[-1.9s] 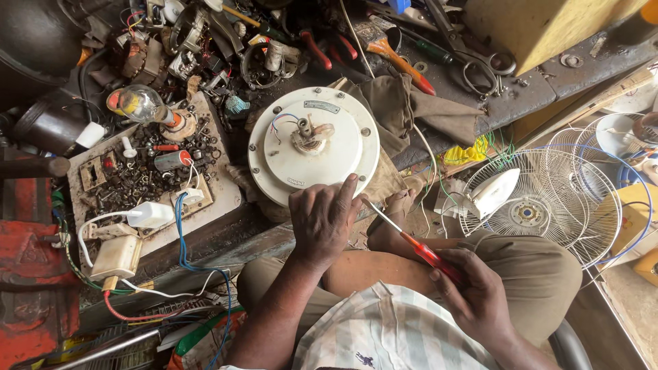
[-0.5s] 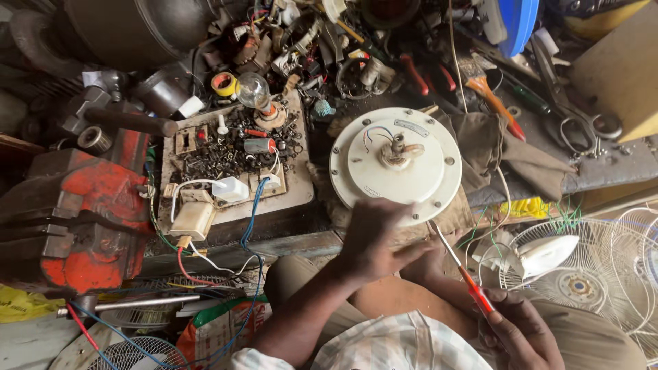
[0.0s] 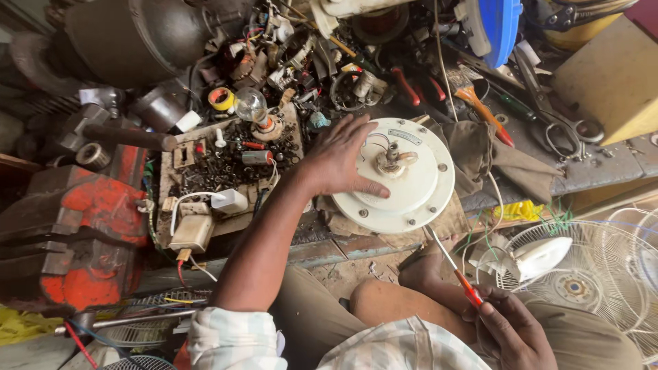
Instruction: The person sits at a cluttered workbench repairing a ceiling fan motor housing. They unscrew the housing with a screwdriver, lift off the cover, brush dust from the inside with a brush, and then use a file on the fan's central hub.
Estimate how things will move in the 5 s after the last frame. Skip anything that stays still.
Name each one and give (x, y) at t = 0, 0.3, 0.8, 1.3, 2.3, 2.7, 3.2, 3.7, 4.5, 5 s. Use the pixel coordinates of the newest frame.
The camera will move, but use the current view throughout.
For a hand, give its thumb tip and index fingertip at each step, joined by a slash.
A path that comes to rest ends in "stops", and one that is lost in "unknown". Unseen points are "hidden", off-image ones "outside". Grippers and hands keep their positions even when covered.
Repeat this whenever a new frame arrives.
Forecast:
red-handled screwdriver: (461, 277) (465, 280) (462, 284) (458, 291) (472, 279) (468, 274) (472, 282) stops
left hand: (383, 197)/(371, 119) (402, 190)/(381, 120) (406, 189)/(383, 126) (406, 193)/(384, 129) (398, 183)/(362, 120) (447, 285)/(452, 277) (457, 257)/(462, 262) (455, 257)/(462, 257) (453, 263)/(464, 264) (456, 261)/(464, 263)
right hand: (487, 307)/(478, 294) (493, 313)/(482, 297) (488, 317)/(480, 300) (475, 323)/(480, 303) (476, 300)/(491, 284) (481, 302)/(490, 281) (483, 317)/(504, 292) (493, 325)/(496, 304) (497, 331)/(487, 309) (493, 336)/(490, 305)

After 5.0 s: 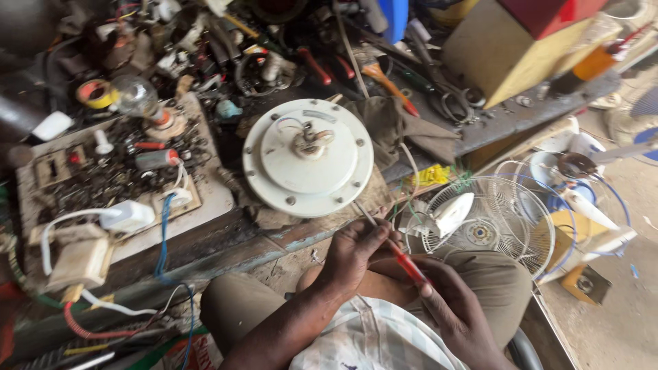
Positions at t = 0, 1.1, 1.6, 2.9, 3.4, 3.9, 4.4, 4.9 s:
red-handled screwdriver: (394, 247) (396, 240) (399, 242) (372, 259) (357, 261) (354, 261) stops
left hand: (382, 229)/(388, 231) (385, 225)/(392, 227) (386, 226)/(390, 227) (371, 243)/(375, 252) (354, 249)/(360, 254) stops
right hand: (421, 289)/(415, 263) (419, 279)/(419, 257) (426, 279)/(424, 257) (361, 205)/(367, 201) (367, 204)/(367, 200) (359, 207)/(371, 196) (368, 200)/(362, 205) (359, 210)/(364, 205)

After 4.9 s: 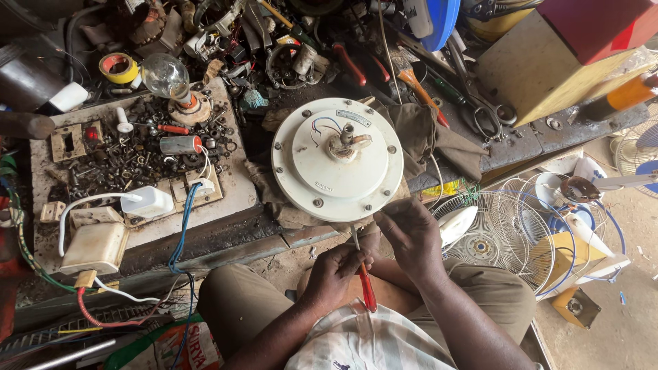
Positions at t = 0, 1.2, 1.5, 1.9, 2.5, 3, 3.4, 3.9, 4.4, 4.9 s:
red-handled screwdriver: (363, 268) (359, 266) (359, 273) (352, 270) (372, 272) (423, 136) (400, 71) (391, 74) stops
left hand: (363, 255)/(367, 261) (359, 254)/(364, 256) (355, 255)/(362, 259) (349, 258)/(357, 257) (377, 261)/(380, 261) (426, 116)/(419, 115) (394, 41)/(385, 48) (338, 142)/(323, 129) (351, 131)/(342, 125) (349, 129)/(340, 125)
right hand: (380, 218)/(384, 213) (374, 221)/(380, 218) (397, 217)/(401, 215) (514, 148)/(522, 148) (507, 146)/(519, 148) (444, 236)/(445, 230) (432, 248)/(432, 243) (424, 250)/(424, 246) (422, 255)/(423, 249) (409, 254)/(411, 247)

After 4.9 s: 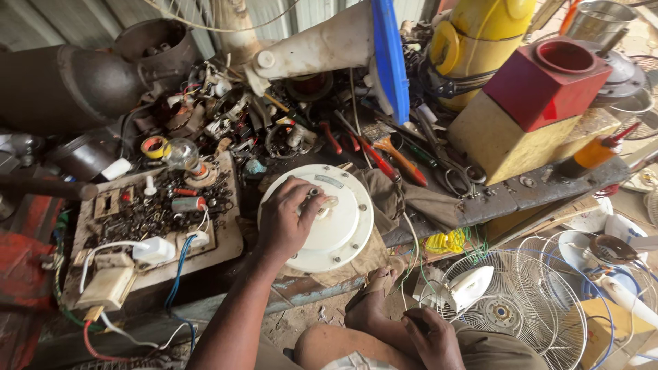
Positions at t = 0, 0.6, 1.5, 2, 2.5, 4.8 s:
white ceiling fan motor with shaft: (317, 217) (316, 218) (318, 205) (224, 207) (249, 214) hidden
white bowl-shaped motor cover: hidden hidden (327, 255) (316, 221) (369, 230) outside
left hand: (322, 194)/(317, 191) (322, 197)/(317, 192) (292, 180)/(296, 178) (182, 196)/(207, 196) (210, 196)/(231, 197) unknown
right hand: (401, 317)/(403, 309) (406, 324)/(408, 318) (484, 299)/(479, 276) (341, 278)/(340, 254) (407, 293)/(397, 278) outside

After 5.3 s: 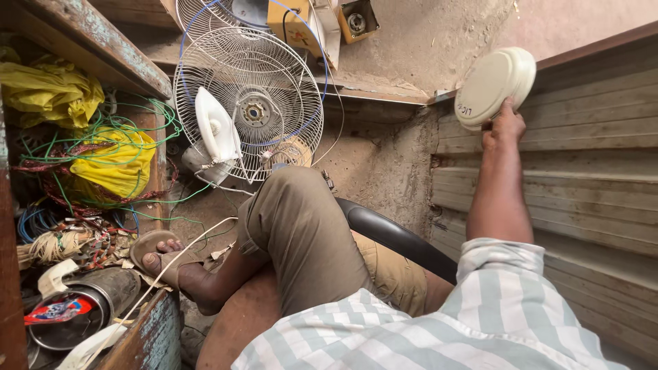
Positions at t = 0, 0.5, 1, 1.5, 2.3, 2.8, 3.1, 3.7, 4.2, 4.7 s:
white bowl-shaped motor cover: (495, 87) (441, 88) outside hidden hidden hidden hidden hidden hidden hidden
right hand: (517, 82)/(508, 89) (447, 83)/(454, 89) outside unknown

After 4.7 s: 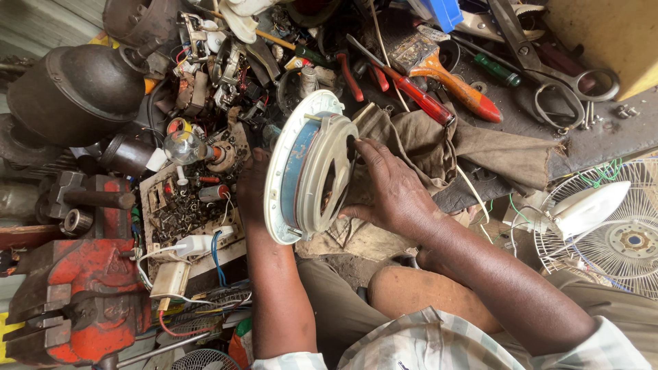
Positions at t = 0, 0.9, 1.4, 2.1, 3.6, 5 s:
red-handled screwdriver: (401, 82) (401, 82) (401, 82) (402, 77) (402, 239) (404, 242)
white ceiling fan motor with shaft: (309, 168) (363, 168) (339, 199) (335, 207) (340, 204) (342, 203)
left hand: (253, 150)/(278, 152) (295, 145)/(315, 146) (321, 168)/(319, 161) (338, 209)/(322, 182) (359, 198)/(329, 191) (359, 198)/(331, 186)
right hand: (345, 218)/(361, 139) (362, 201)/(371, 142) (420, 200)/(409, 180) (445, 111)/(445, 88) (441, 270)/(429, 251) (459, 269)/(487, 249)

